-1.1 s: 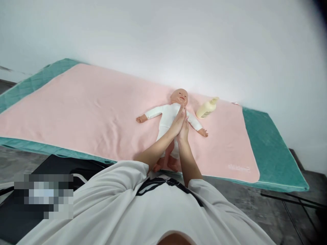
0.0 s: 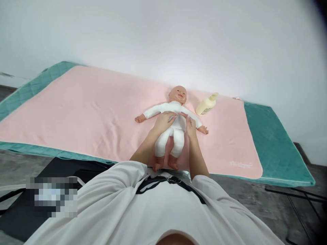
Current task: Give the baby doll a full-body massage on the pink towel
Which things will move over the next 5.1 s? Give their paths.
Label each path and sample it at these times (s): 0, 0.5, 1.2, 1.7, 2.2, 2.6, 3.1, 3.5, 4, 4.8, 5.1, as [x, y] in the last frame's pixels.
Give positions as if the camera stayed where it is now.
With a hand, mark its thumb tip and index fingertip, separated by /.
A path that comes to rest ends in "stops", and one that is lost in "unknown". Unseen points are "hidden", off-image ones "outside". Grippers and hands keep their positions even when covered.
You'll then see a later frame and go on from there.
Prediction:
left hand: [176, 117]/[178, 117] [168, 111]/[171, 111] [175, 125]/[178, 120] [177, 119]/[180, 113] [172, 111]/[172, 104] [172, 111]/[172, 104] [172, 111]/[172, 104] [171, 111]/[172, 105] [175, 113]/[172, 104] [177, 123]/[181, 119] [175, 116]/[177, 109]
right hand: [188, 115]/[178, 114] [174, 118]/[171, 112] [183, 112]/[182, 108] [183, 112]/[181, 108] [183, 110]/[181, 107] [178, 117]/[173, 111] [174, 118]/[171, 113] [179, 113]/[177, 107] [182, 113]/[181, 108] stops

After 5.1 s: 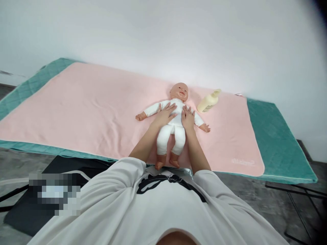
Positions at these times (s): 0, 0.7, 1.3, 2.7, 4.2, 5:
left hand: [176, 113]/[178, 107] [173, 109]/[174, 103] [172, 109]/[174, 103] [179, 121]/[182, 120] [171, 110]/[173, 103] unknown
right hand: [183, 111]/[182, 106] [179, 119]/[178, 112] [177, 115]/[174, 110] [184, 112]/[183, 108] [176, 122]/[171, 120] [183, 113]/[183, 107]

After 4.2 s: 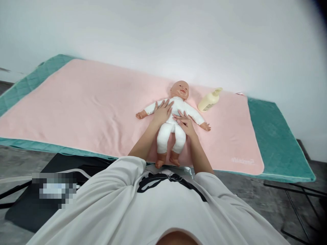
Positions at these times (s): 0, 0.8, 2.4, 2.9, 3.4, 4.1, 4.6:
right hand: [177, 120]/[172, 119] [184, 111]/[184, 106] [200, 126]/[209, 122] [207, 122]/[216, 120] [213, 123]/[211, 121] [212, 122]/[210, 121] [214, 122]/[212, 119]

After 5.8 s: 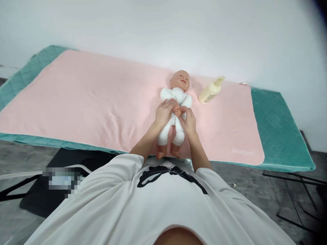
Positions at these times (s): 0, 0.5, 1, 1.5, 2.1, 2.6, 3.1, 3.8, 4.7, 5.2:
left hand: [171, 107]/[179, 104] [160, 99]/[153, 91] [141, 107]/[135, 102] [140, 109]/[135, 105] [160, 97]/[155, 88] [174, 110]/[180, 105] [174, 109]/[181, 106] [146, 102]/[141, 94] [140, 109]/[136, 103] [157, 99]/[150, 88]
right hand: [177, 114]/[179, 108] [198, 109]/[205, 102] [207, 118]/[212, 113] [206, 120]/[211, 116] [195, 110]/[197, 103] [180, 112]/[179, 105] [180, 113]/[179, 105] [206, 113]/[213, 106] [208, 119]/[213, 114] [202, 110]/[206, 103]

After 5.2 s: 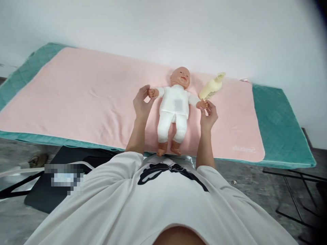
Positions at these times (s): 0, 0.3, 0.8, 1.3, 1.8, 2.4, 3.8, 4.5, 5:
left hand: [156, 96]/[150, 85] [173, 104]/[177, 95] [176, 107]/[183, 103] [167, 102]/[170, 97] [146, 100]/[142, 91] [140, 108]/[138, 102] [176, 104]/[180, 98] [176, 107]/[182, 103] [164, 101]/[162, 94]
right hand: [202, 107]/[207, 100] [185, 109]/[182, 105] [179, 110]/[175, 108] [189, 109]/[188, 103] [204, 112]/[210, 105] [206, 118]/[210, 114] [184, 110]/[186, 102] [180, 111]/[180, 104] [201, 107]/[207, 100]

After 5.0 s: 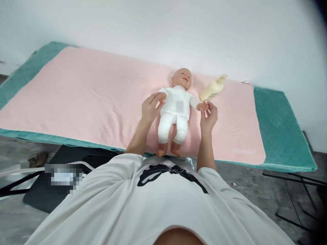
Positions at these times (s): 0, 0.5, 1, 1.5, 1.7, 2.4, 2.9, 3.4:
left hand: [165, 102]/[164, 95] [141, 105]/[134, 94] [141, 108]/[137, 102] [141, 103]/[134, 91] [149, 99]/[142, 86] [175, 110]/[180, 105] [172, 106]/[175, 103] [149, 101]/[144, 94]
right hand: [203, 109]/[208, 102] [210, 117]/[215, 112] [207, 120]/[212, 115] [211, 112]/[221, 106] [200, 110]/[208, 101] [180, 114]/[181, 105] [184, 114]/[184, 106] [206, 115]/[214, 107]

